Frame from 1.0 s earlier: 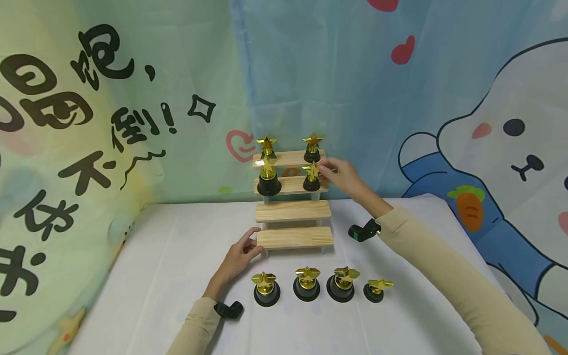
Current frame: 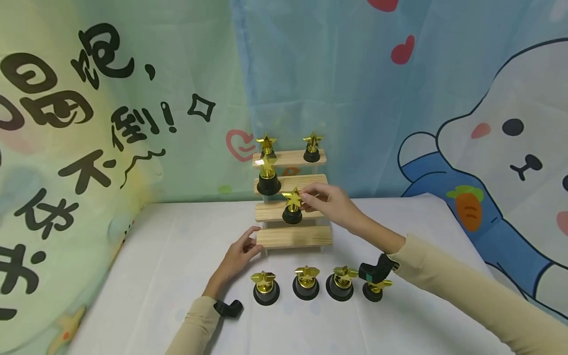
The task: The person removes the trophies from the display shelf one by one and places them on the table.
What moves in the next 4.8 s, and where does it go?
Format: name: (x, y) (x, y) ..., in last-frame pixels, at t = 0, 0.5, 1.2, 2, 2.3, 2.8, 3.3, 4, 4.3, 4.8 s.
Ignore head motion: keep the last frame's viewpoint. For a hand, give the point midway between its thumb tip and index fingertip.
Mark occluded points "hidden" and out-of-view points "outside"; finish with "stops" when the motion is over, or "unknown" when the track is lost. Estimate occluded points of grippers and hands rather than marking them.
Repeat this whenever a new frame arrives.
small gold star trophy: (293, 206) (278, 236) (263, 285) (265, 312) (266, 314) (267, 315) (270, 320) stops
right hand: (310, 195) (297, 223) (281, 272) (279, 298) (281, 301) (281, 304) (285, 310) (285, 312) (285, 312) (299, 303)

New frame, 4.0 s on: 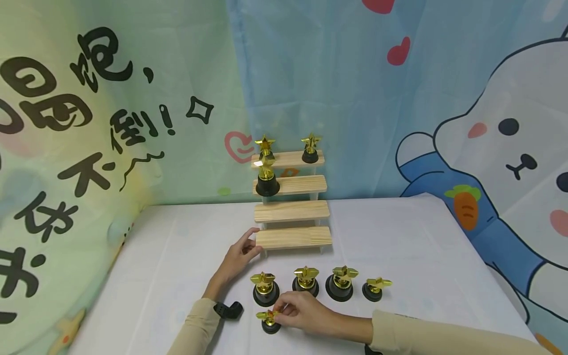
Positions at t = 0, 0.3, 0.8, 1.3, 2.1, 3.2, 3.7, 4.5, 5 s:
right hand: (285, 312) (285, 312) (298, 303) (296, 279) (301, 179) (285, 158) (281, 161) (282, 162) (283, 166)

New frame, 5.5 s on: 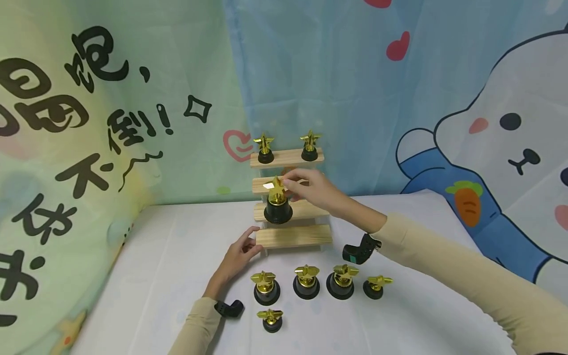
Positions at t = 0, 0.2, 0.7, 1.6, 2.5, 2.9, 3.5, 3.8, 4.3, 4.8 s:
large gold star trophy: (278, 202) (281, 211) (281, 252) (301, 290) (308, 314) stops
right hand: (292, 182) (297, 189) (297, 227) (317, 265) (325, 293) (326, 298) (326, 300) (328, 295) (334, 271) (336, 210)

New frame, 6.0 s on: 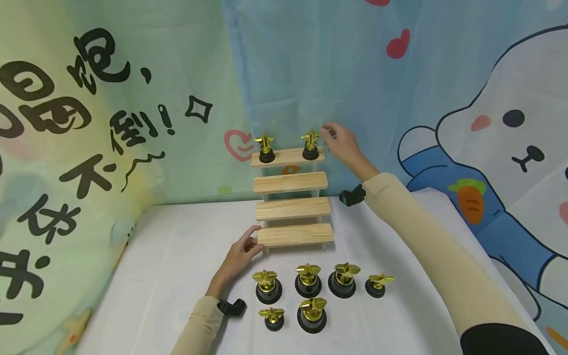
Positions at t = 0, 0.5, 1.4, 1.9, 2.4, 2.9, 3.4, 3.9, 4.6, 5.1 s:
small gold star trophy: (311, 146) (311, 147) (311, 160) (318, 186) (325, 215) (342, 240) (352, 269) (357, 300) (351, 313) (352, 318)
right hand: (330, 131) (326, 137) (325, 151) (333, 176) (341, 204) (359, 228) (369, 256) (375, 287) (369, 303) (370, 308)

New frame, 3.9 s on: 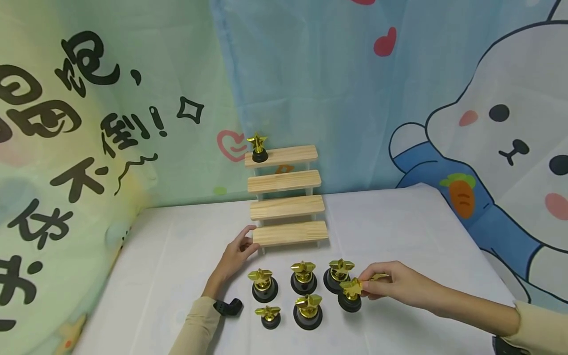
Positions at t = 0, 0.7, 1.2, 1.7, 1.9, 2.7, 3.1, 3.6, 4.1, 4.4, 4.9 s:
small gold star trophy: (351, 295) (346, 308) (347, 313) stops
right hand: (367, 282) (362, 297) (364, 302) (362, 303) (362, 303) (365, 265) (347, 242) (319, 203) (297, 162) (289, 147) (280, 137)

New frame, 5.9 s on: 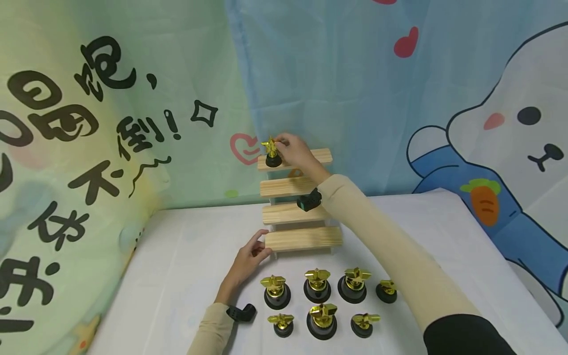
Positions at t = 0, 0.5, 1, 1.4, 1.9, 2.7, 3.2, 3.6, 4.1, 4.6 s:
small gold star trophy: (272, 153) (277, 165) (288, 183) (302, 198) (333, 226) (378, 272) (403, 295) (406, 313) (397, 324) (397, 325)
right hand: (287, 143) (291, 155) (302, 170) (317, 185) (349, 214) (396, 259) (422, 284) (425, 299) (412, 313) (414, 312)

